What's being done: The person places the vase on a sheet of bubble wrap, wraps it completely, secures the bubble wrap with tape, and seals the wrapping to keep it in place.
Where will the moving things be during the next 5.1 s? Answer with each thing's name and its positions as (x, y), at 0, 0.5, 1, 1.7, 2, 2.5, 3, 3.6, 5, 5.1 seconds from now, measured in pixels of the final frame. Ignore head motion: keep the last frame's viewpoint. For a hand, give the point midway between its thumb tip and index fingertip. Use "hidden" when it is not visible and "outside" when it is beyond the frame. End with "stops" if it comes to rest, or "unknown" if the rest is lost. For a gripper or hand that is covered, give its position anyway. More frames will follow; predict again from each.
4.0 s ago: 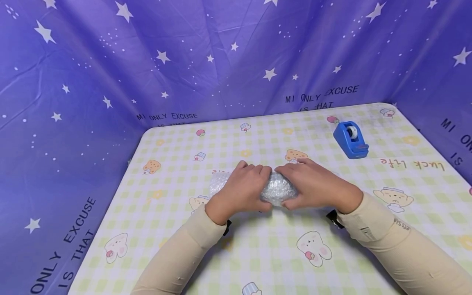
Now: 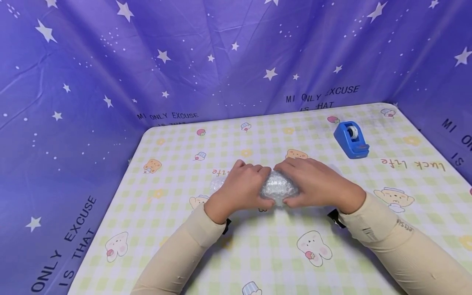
vase rolled in clear bubble wrap: (277, 186) (276, 184) (276, 180) (275, 178) (275, 177) (275, 175) (275, 171) (276, 169) stops
left hand: (275, 190) (277, 184) (276, 180) (276, 178) (276, 177) (275, 173) (274, 169) stops
right hand: (287, 185) (287, 182) (287, 179) (287, 176) (287, 174) (286, 170) (288, 167) (292, 161) (364, 135) (364, 137)

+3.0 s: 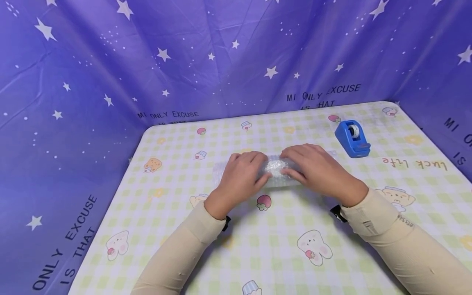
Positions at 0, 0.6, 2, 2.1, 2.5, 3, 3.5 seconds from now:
right hand: (288, 166) (292, 160) (365, 134) (365, 136) (367, 143) unknown

